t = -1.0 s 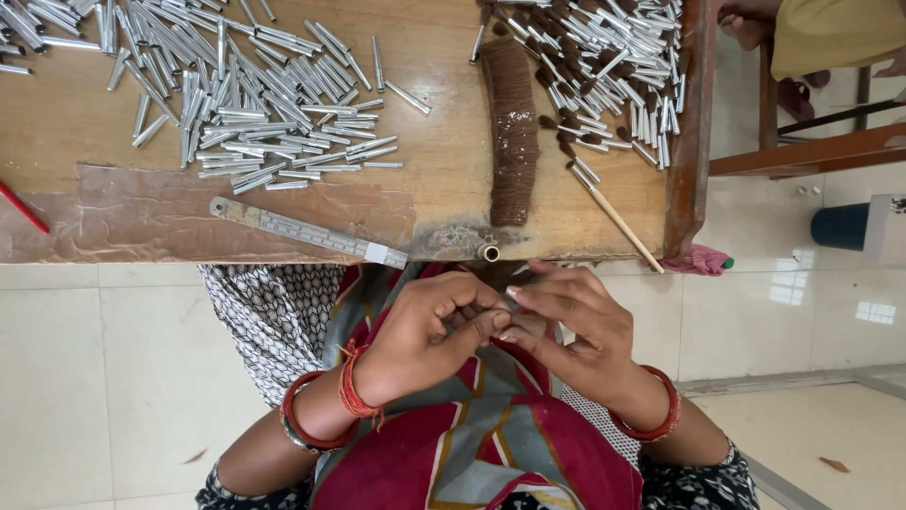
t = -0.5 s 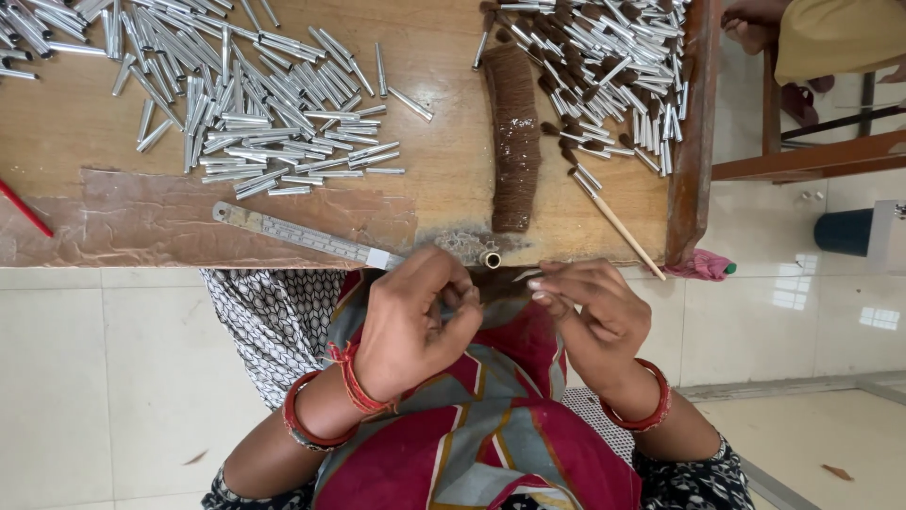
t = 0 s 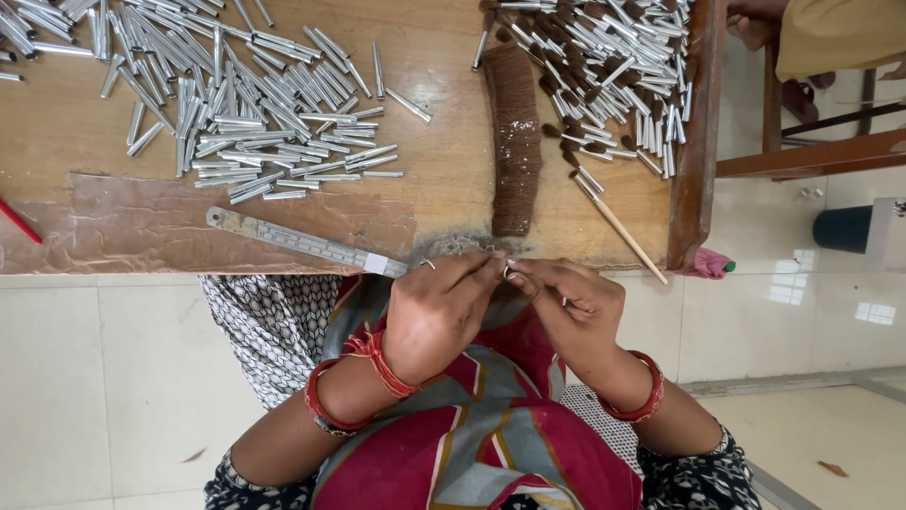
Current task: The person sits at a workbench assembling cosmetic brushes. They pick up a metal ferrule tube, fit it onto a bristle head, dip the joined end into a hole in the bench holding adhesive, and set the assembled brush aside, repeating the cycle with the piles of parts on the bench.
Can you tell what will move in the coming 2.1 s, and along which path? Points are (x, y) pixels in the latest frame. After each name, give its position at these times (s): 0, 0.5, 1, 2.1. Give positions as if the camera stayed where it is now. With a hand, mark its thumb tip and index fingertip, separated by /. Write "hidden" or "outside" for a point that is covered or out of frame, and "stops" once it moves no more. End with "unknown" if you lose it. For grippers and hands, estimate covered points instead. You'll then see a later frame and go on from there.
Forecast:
small brass cylindrical cup: (507, 269) (497, 279) (492, 285) (497, 263)
left hand: (490, 281)/(501, 256) (483, 291)/(487, 237) (476, 298)/(483, 230) (493, 285)/(479, 254)
right hand: (521, 277)/(521, 261) (510, 300)/(522, 262) (499, 302)/(498, 267) (506, 276)/(497, 244)

